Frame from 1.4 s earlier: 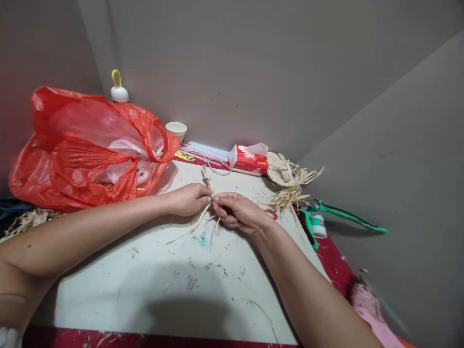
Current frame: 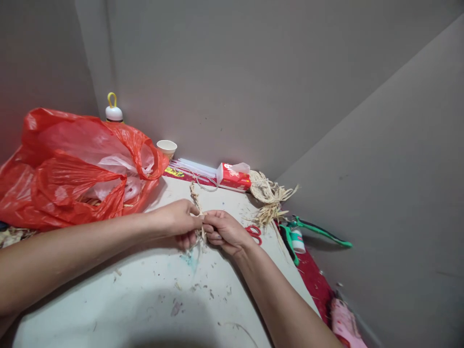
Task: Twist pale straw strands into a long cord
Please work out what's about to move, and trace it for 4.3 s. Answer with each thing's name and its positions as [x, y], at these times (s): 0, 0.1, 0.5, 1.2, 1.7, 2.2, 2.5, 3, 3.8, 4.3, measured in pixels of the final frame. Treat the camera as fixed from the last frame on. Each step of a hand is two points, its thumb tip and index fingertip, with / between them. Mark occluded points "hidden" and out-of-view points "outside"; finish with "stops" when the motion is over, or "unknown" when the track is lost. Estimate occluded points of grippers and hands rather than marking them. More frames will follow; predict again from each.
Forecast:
bunch of loose pale straw strands: [272, 208] [272, 208] [272, 208] [272, 208] [272, 208] [272, 208] [272, 208] [272, 208] [277, 202] [283, 204]
left hand: [203, 222]/[203, 224] [196, 209]/[198, 209] [199, 220]/[200, 229] [203, 221]/[198, 228] [200, 224]/[197, 229] [201, 221]/[191, 224] [209, 220]/[195, 225] stops
right hand: [198, 219]/[207, 226] [199, 218]/[202, 224] [199, 220]/[200, 226] [198, 224]/[199, 231] [208, 228]/[212, 239] [197, 234]/[195, 242] [197, 237]/[195, 241] [256, 212]/[251, 218] [295, 176]/[298, 175] [328, 152]/[324, 155]

